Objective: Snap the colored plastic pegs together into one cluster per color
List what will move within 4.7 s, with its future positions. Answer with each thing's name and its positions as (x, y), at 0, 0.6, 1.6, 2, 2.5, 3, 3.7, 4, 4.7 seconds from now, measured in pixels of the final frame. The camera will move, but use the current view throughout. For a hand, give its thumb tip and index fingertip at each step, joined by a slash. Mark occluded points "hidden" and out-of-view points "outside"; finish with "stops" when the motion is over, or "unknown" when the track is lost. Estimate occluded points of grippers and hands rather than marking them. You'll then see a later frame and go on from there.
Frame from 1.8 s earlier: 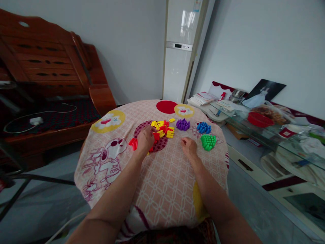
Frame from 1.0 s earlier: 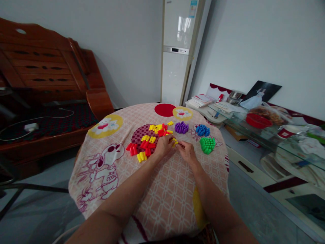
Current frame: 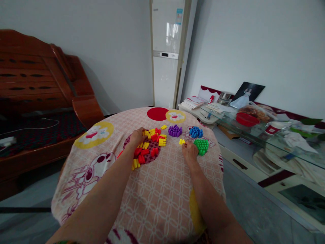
small bunch of yellow pegs: (142, 135) (142, 135) (142, 135) (142, 135) (151, 133) (153, 132) (171, 145) (171, 144) hidden
left hand: (145, 137)/(145, 132) (174, 140)/(174, 139) (176, 143)/(179, 141) (171, 138)/(175, 133) (151, 135)/(153, 132) (152, 132)/(155, 130) (170, 145)/(174, 144) (172, 147)/(174, 145) (179, 147)/(176, 146)

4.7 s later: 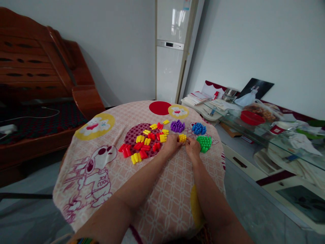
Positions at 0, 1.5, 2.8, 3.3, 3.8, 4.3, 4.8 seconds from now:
small bunch of yellow pegs: (153, 126) (153, 126) (163, 125) (173, 143) (173, 145) (176, 145) hidden
left hand: (181, 143)/(179, 142) (173, 141)/(177, 137) (159, 127)/(162, 123) (173, 146)/(174, 142) (171, 143)/(170, 143) (174, 140)/(171, 145) (175, 146)/(173, 141)

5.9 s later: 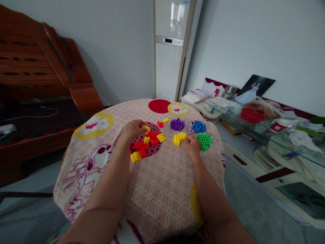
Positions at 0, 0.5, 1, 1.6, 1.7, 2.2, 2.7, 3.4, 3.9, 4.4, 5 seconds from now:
pair of yellow pegs: (146, 130) (146, 130) (146, 130) (146, 130) (146, 130) (146, 130) (146, 130) (146, 130) (147, 131) (172, 129) (187, 138)
left hand: (147, 131)/(146, 127) (180, 142)/(184, 137) (180, 141)/(185, 132) (172, 133)/(176, 127) (171, 133)/(174, 128) (167, 135)/(172, 131) (168, 136)/(172, 132) (159, 128)/(163, 125) (144, 134)/(146, 132) (170, 131)/(171, 129) (175, 135)/(177, 132)
right hand: (188, 140)/(186, 138) (191, 136)/(188, 136) (181, 139)/(182, 135) (186, 137)/(186, 143) (186, 137)/(186, 144) (184, 143)/(185, 140) (189, 145)/(185, 139) (190, 143)/(188, 135) (193, 142)/(191, 136) (192, 139)/(189, 135) (189, 140)/(188, 139)

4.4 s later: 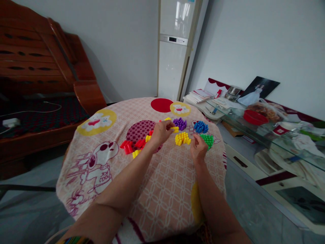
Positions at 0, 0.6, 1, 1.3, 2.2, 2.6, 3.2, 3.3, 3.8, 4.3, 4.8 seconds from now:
pair of yellow pegs: (175, 129) (189, 138) (186, 145) (187, 144) (187, 148) (187, 148) (187, 148) (187, 148) (187, 147) (191, 142) (190, 140)
left hand: (172, 131)/(174, 128) (177, 134)/(180, 132) (171, 134)/(174, 131) (170, 135)/(174, 132) (177, 145)/(180, 136) stops
right hand: (194, 139)/(191, 135) (191, 140)/(190, 138) (189, 144)/(188, 143) (185, 147)/(188, 151) (189, 142)/(188, 140) (187, 142)/(185, 140) (186, 141)/(184, 139) (187, 141)/(185, 138) (187, 148)/(188, 148) (193, 143)/(190, 142) (191, 141)/(188, 137)

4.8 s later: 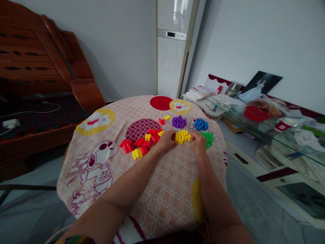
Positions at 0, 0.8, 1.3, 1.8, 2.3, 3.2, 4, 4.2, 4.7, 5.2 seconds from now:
row of yellow pegs: (160, 134) (165, 135) (168, 136) (181, 141) hidden hidden hidden hidden hidden hidden
small bunch of yellow pegs: (148, 137) (148, 137) (148, 137) (148, 137) (148, 136) (149, 133) (183, 141) (184, 142) hidden hidden
left hand: (176, 143)/(180, 134) (171, 137)/(175, 128) (167, 133)/(168, 132) (181, 136)/(182, 134) (158, 123)/(160, 121) (149, 133)/(149, 130) (181, 143)/(186, 141) (182, 144)/(185, 144) (175, 135)/(176, 133) (141, 144)/(140, 143)
right hand: (191, 139)/(188, 135) (193, 140)/(190, 136) (194, 139)/(192, 137) (188, 140)/(188, 139) (191, 143)/(189, 142) (195, 142)/(193, 137) stops

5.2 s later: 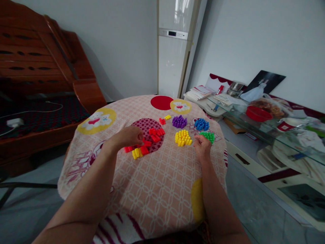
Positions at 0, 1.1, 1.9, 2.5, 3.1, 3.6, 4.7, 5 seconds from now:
row of yellow pegs: (137, 153) (176, 134) (178, 128) hidden hidden hidden hidden hidden
pair of yellow pegs: (168, 117) (168, 117) (168, 117) (168, 117) (171, 118) (172, 122) (179, 132) hidden
left hand: (141, 143)/(140, 143) (175, 137)/(176, 135) (178, 124)/(178, 130) (176, 121)/(175, 126) (168, 121)/(171, 118) (172, 123)/(174, 121) (180, 133)/(181, 132) (148, 124)/(150, 121)

